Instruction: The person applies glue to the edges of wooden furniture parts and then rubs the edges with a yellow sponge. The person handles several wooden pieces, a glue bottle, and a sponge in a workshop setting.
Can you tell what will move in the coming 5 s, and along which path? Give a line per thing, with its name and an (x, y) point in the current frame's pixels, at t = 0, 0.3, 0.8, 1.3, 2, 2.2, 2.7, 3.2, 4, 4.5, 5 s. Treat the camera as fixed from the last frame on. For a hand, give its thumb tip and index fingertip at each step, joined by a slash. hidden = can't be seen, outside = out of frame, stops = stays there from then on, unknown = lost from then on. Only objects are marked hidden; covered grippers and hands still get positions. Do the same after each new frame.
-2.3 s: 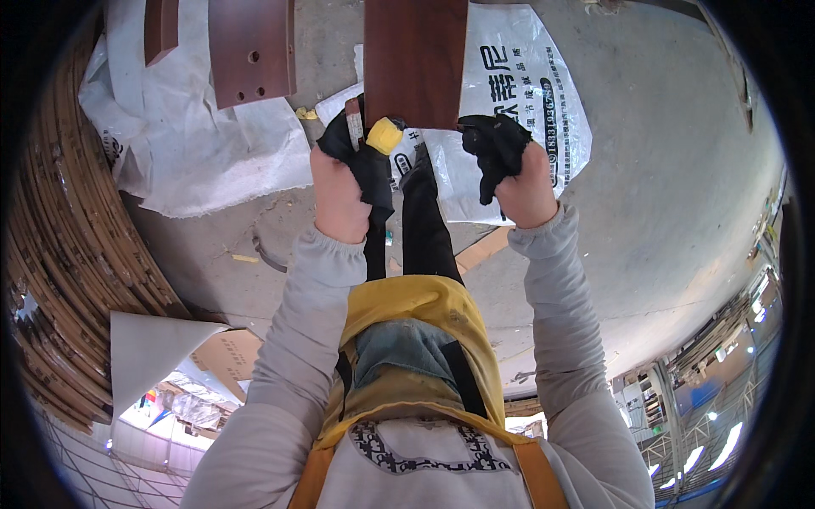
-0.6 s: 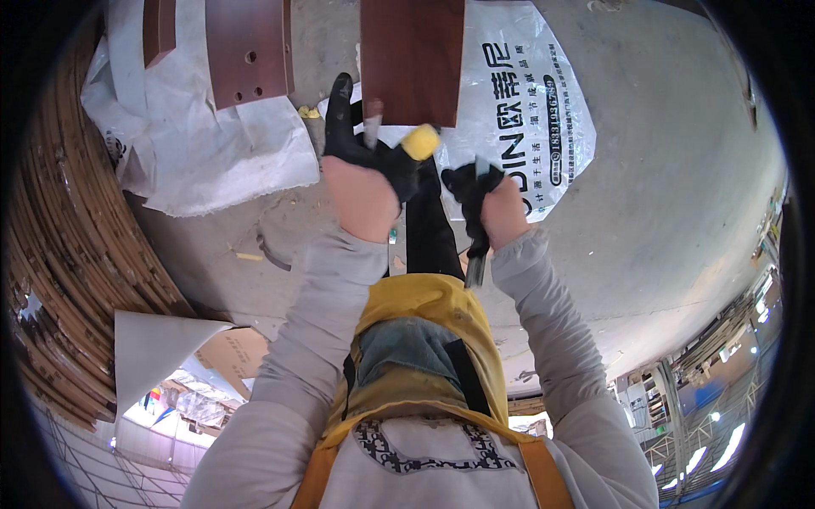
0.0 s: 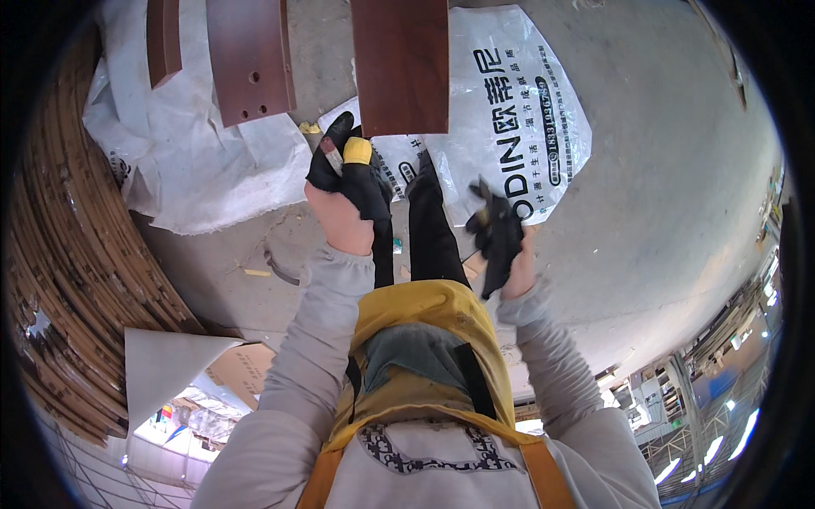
metal utility knife: (492, 239) (510, 165) (506, 162) (508, 160) (526, 170) (512, 168) (477, 152) (465, 140) (466, 139) (469, 136) (465, 131)
brown touch-up crayon with white label: (332, 155) (328, 150) (336, 141) (337, 139) (344, 133) (336, 157) (391, 158) (407, 152) stops
left hand: (350, 145)/(350, 122) (354, 146)/(366, 145) (363, 144)/(368, 135) (364, 139)/(366, 119) (371, 131)/(368, 115) (357, 148)/(361, 130) (436, 163)/(428, 145) (433, 150)/(443, 144) (433, 152)/(432, 137) (435, 145)/(439, 138) (447, 157)/(437, 143)
right hand: (513, 225)/(487, 213) (493, 182)/(495, 176) (490, 180)/(496, 180) (493, 179)/(498, 181) (508, 163)/(500, 138) (506, 171)/(498, 149) (475, 164)/(467, 147) (470, 162)/(459, 135) (491, 187)/(497, 179) (494, 180)/(503, 177) (493, 157)/(482, 136)

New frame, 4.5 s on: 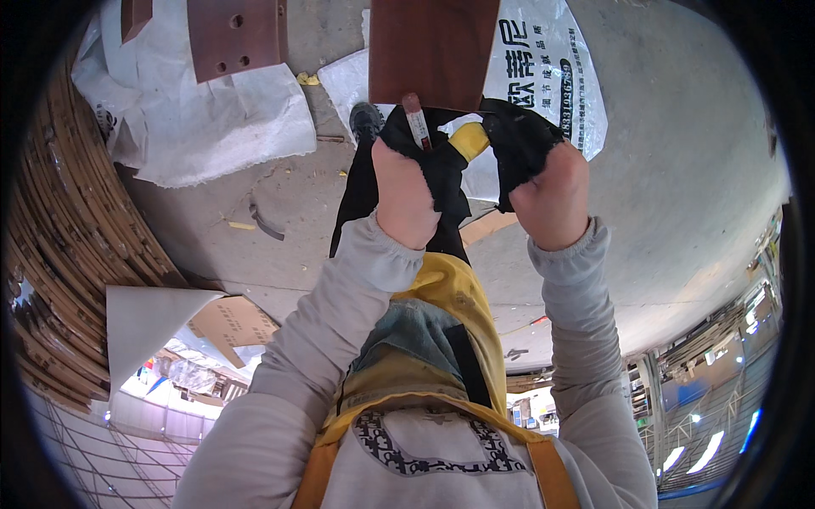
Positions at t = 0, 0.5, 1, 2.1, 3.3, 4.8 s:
metal utility knife: (492, 116) (488, 109) (485, 104) (475, 144) (489, 110) (495, 91)
brown touch-up crayon with white label: (418, 122) (417, 121) (414, 118) (360, 107) stops
left hand: (453, 123)/(457, 114) (465, 138)/(454, 119) (461, 128)/(448, 124) (392, 107)/(394, 108) (382, 105)/(400, 109) (378, 99)/(391, 107)
right hand: (513, 170)/(524, 169) (515, 144)/(506, 118) (510, 148)/(508, 134) (485, 160)/(476, 135) (503, 160)/(508, 154) (500, 115)/(484, 83)

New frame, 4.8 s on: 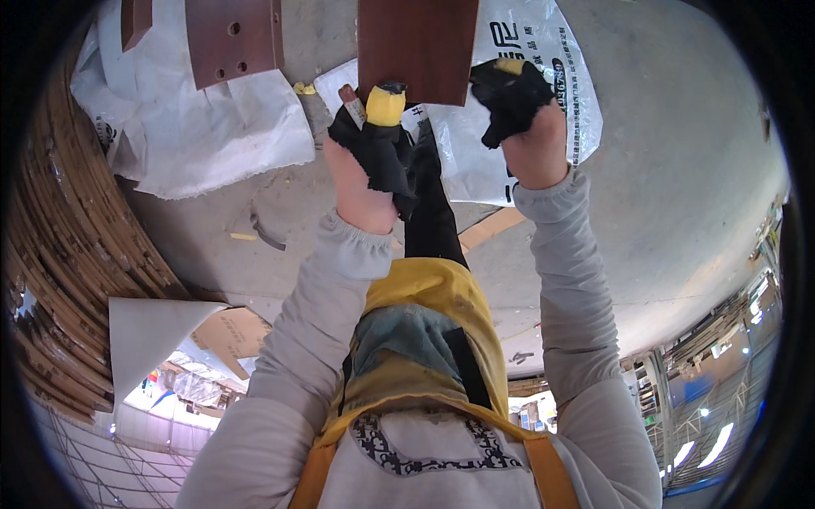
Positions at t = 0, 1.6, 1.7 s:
metal utility knife: (490, 87) (444, 300) (444, 298)
brown touch-up crayon with white label: (354, 107) (342, 178) (340, 142)
left hand: (376, 98)/(389, 105) (341, 158)/(369, 123) (326, 111)/(382, 78)
right hand: (497, 111)/(479, 79) (433, 276)/(424, 273) (432, 274)/(423, 272)

